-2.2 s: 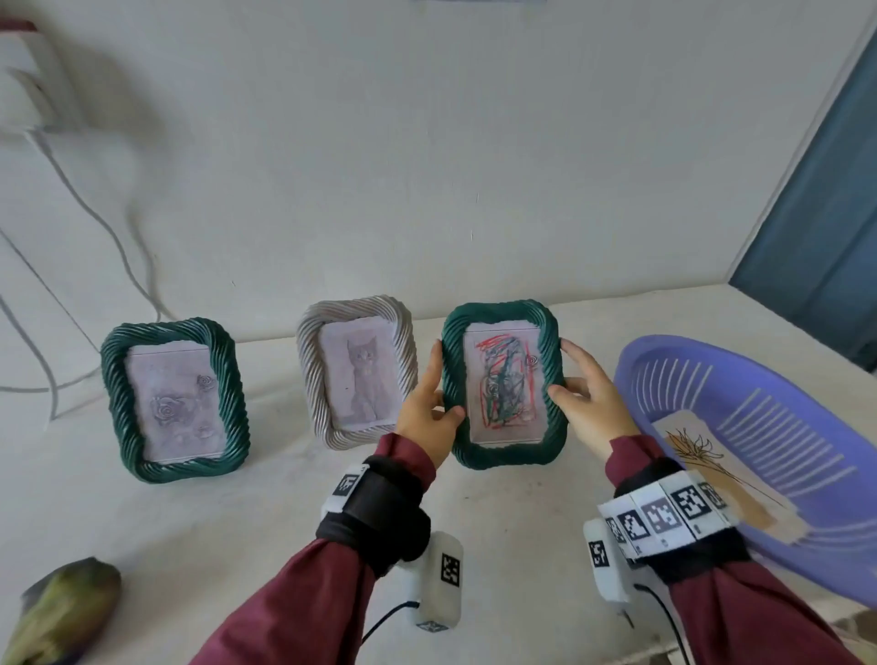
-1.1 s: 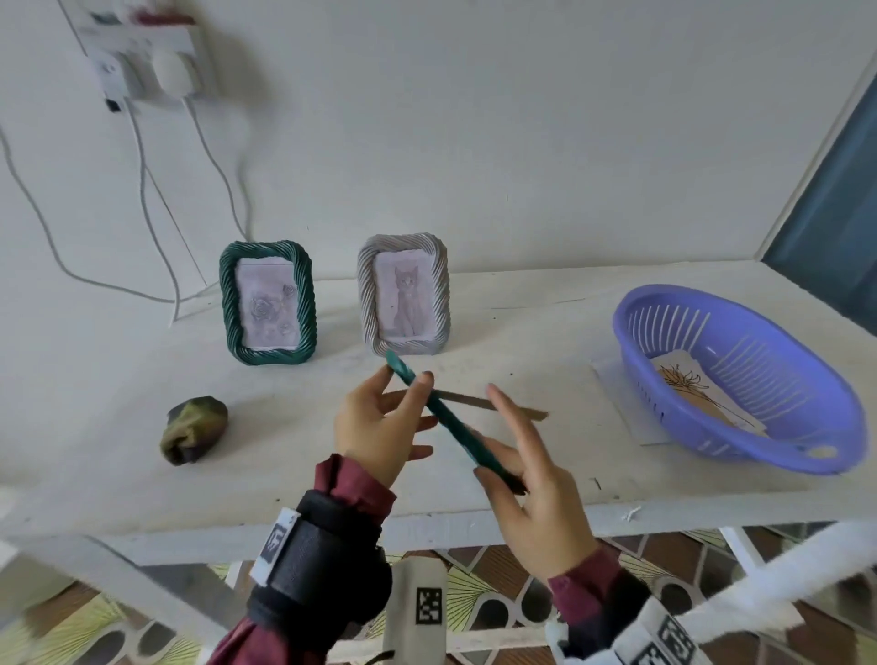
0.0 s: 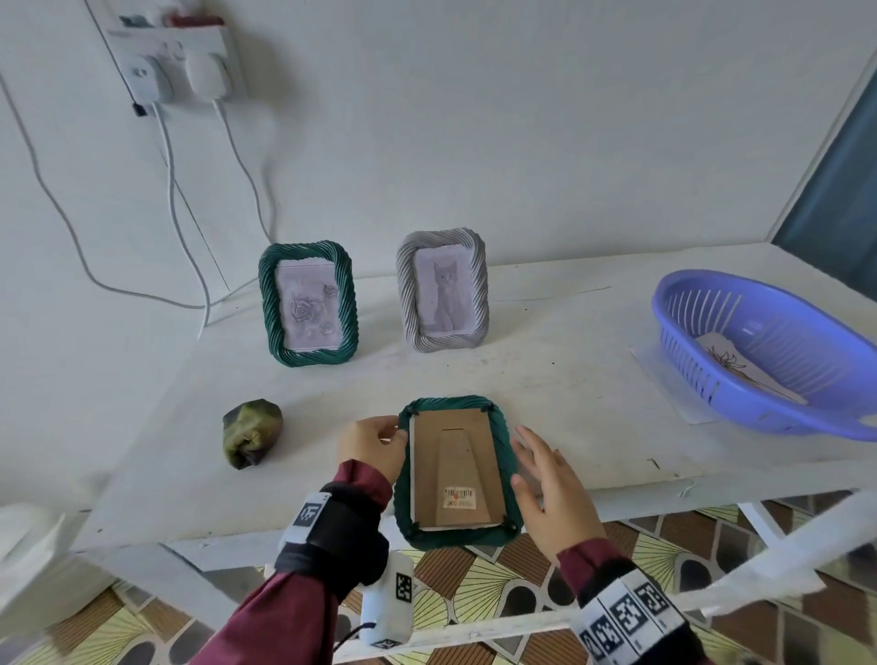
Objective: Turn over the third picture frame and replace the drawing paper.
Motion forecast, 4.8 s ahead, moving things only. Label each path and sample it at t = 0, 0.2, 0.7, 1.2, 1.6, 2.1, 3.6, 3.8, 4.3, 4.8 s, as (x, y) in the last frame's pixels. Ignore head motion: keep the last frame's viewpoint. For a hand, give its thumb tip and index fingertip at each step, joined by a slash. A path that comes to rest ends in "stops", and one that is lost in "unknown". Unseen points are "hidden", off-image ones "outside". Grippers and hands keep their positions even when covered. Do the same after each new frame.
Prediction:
left hand: (400, 427)/(399, 416) (449, 461)/(415, 437) (456, 489)/(404, 401) (458, 488)/(405, 401) (458, 483)/(406, 398) (461, 485)/(415, 399) (463, 482)/(414, 393) (463, 483)/(415, 394) (454, 547)/(425, 467) (451, 553)/(430, 483)
right hand: (510, 477)/(512, 421) (508, 471)/(510, 419) (473, 439)/(477, 393) (458, 438)/(467, 394) (456, 430)/(464, 388) (455, 430)/(463, 388) (455, 425)/(463, 387) (457, 427)/(464, 387) (499, 521)/(495, 486) (497, 552)/(499, 522)

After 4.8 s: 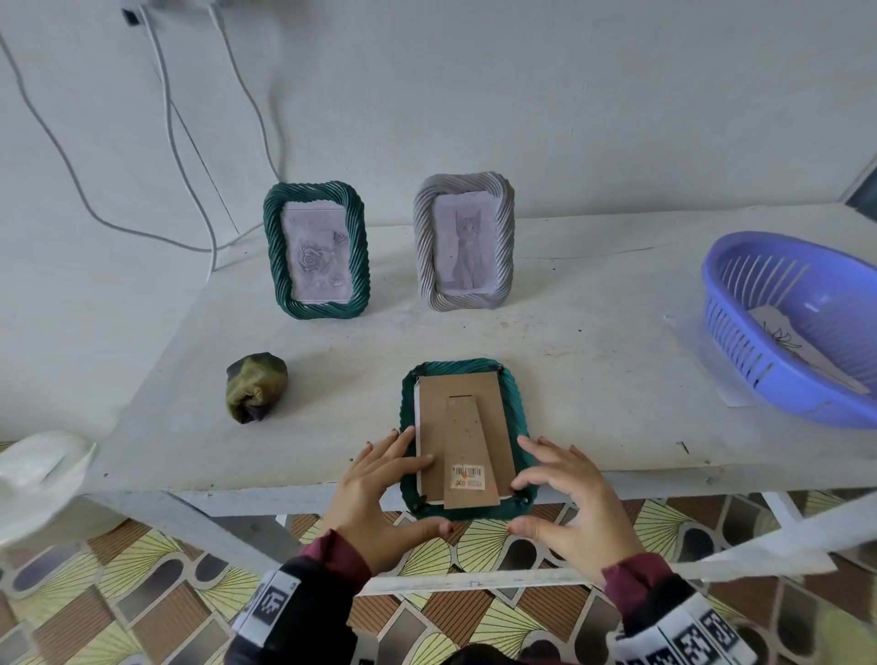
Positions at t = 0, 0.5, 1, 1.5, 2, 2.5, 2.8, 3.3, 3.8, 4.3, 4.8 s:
brown cardboard frame backing with stand: (465, 437) (463, 436) (463, 435) (465, 436) (464, 434) (466, 427) (464, 431) (340, 418) (342, 432) stops
left hand: (456, 530)/(437, 453) (455, 541)/(430, 490) (446, 530)/(437, 523) (462, 484)/(428, 420) (448, 446)/(434, 418) (453, 420)/(450, 403) (457, 448)/(455, 418) (327, 434)/(324, 399) (322, 452)/(333, 422) (426, 437)/(430, 397) (429, 431)/(441, 413)
right hand: (504, 529)/(509, 499) (503, 523)/(513, 523) (504, 523)/(513, 519) (506, 487)/(499, 456) (495, 466)/(493, 423) (497, 467)/(499, 422) (499, 465)/(500, 428) stops

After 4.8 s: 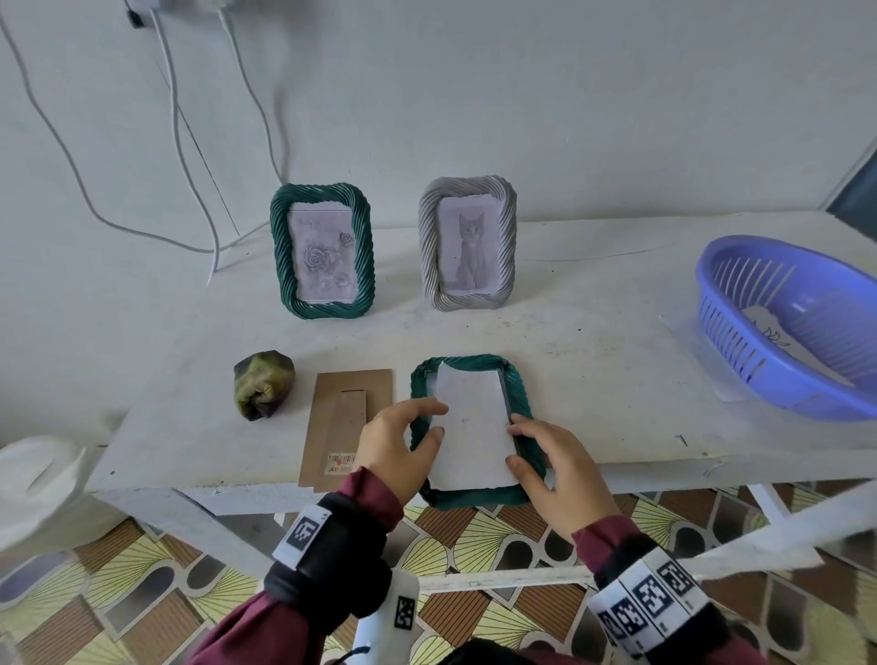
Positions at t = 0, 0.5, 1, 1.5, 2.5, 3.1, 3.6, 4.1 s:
thin white paper sheet: (471, 426) (471, 425) (469, 419) (466, 428) (504, 396) (633, 412) (711, 351) (732, 356)
purple plastic basket: (798, 326) (798, 326) (798, 326) (798, 326) (798, 326) outside outside outside
left hand: (439, 426)/(451, 408) (444, 427)/(451, 417) (435, 434)/(448, 418) (435, 445)/(449, 423) (497, 420)/(515, 382) (625, 388)/(656, 369) (665, 353)/(663, 326) (701, 363)/(694, 326)
right hand: (510, 461)/(505, 429) (509, 460)/(504, 428) (520, 456)/(506, 433) (509, 466)/(501, 430) (634, 423)/(630, 386) (798, 375)/(761, 359) (847, 346)/(818, 329) (830, 355)/(799, 336)

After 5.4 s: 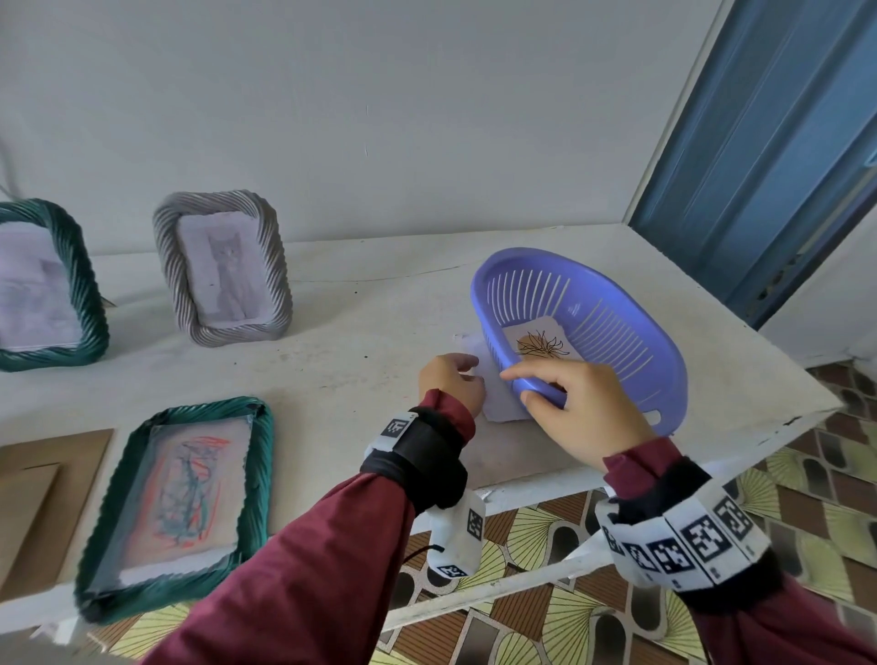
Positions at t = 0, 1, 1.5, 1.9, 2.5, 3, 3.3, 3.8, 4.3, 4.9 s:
paper with brown plant drawing: (545, 350) (545, 350) (551, 370) (556, 315) (443, 320) (229, 405) (172, 455) (173, 497) stops
purple plastic basket: (578, 340) (579, 359) (575, 366) (577, 362) (599, 343) stops
left hand: (472, 372)/(475, 354) (493, 345)/(479, 301) (493, 345)/(481, 301) (492, 342)/(478, 300) (441, 332)/(388, 250) (196, 365)/(178, 333) (141, 410)/(114, 384) (132, 468)/(120, 445) (135, 479)/(139, 452) (126, 473)/(123, 447)
right hand: (530, 390)/(499, 374) (542, 301)/(520, 299) (539, 327)/(533, 311) (548, 275)/(534, 258) (427, 260)/(429, 215) (289, 353)/(306, 317) (242, 431)/(266, 374) (225, 451)/(236, 390) (222, 463)/(239, 397) (224, 458)/(240, 401)

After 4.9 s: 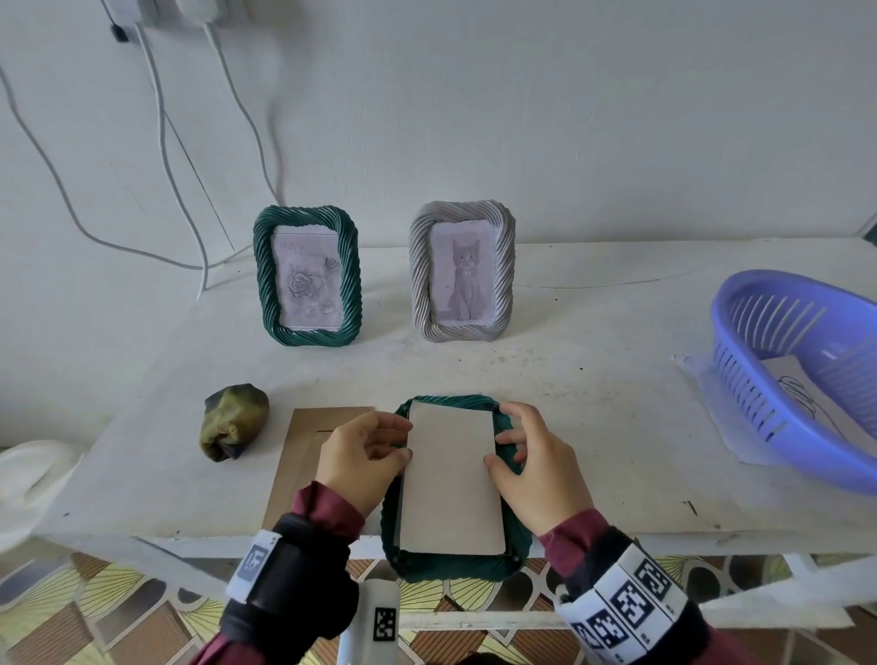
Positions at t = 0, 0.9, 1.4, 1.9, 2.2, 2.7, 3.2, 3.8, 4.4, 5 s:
brown cardboard frame backing with stand: (307, 462) (307, 462) (307, 462) (307, 462) (307, 462) (307, 462) (324, 457) (331, 461) (417, 431) (461, 482)
left hand: (407, 452)/(415, 431) (403, 451)/(407, 431) (406, 449)/(412, 429) (415, 444)/(413, 419) (414, 446)/(415, 425) (419, 452)/(418, 415) (360, 462)/(345, 424) (341, 465)/(337, 428) (431, 445)/(411, 403) (376, 468)/(402, 443)
right hand: (484, 453)/(496, 402) (489, 448)/(494, 408) (491, 444)/(494, 405) (492, 449)/(490, 409) (487, 453)/(485, 418) (489, 457)/(486, 411) (491, 458)/(486, 415) (487, 453)/(486, 411) (456, 407)/(484, 337) (469, 452)/(473, 429)

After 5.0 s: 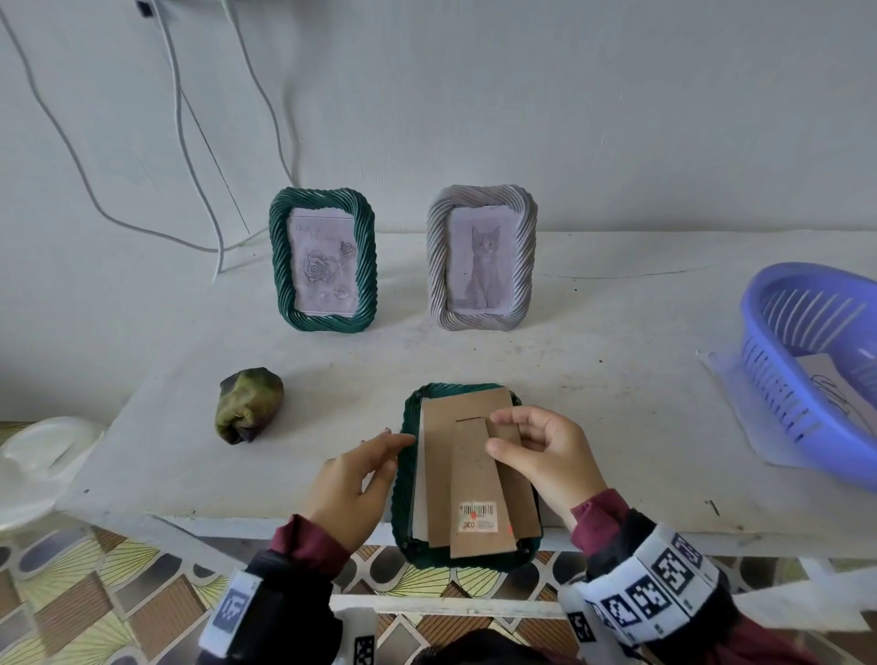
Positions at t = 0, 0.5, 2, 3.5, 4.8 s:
left hand: (390, 456)/(417, 432) (403, 482)/(422, 455) (430, 451)/(421, 411) (396, 425)/(412, 400) (431, 422)/(423, 380)
right hand: (485, 443)/(489, 420) (488, 441)/(494, 415) (485, 449)/(495, 418) (528, 428)/(518, 411) (497, 425)/(502, 386)

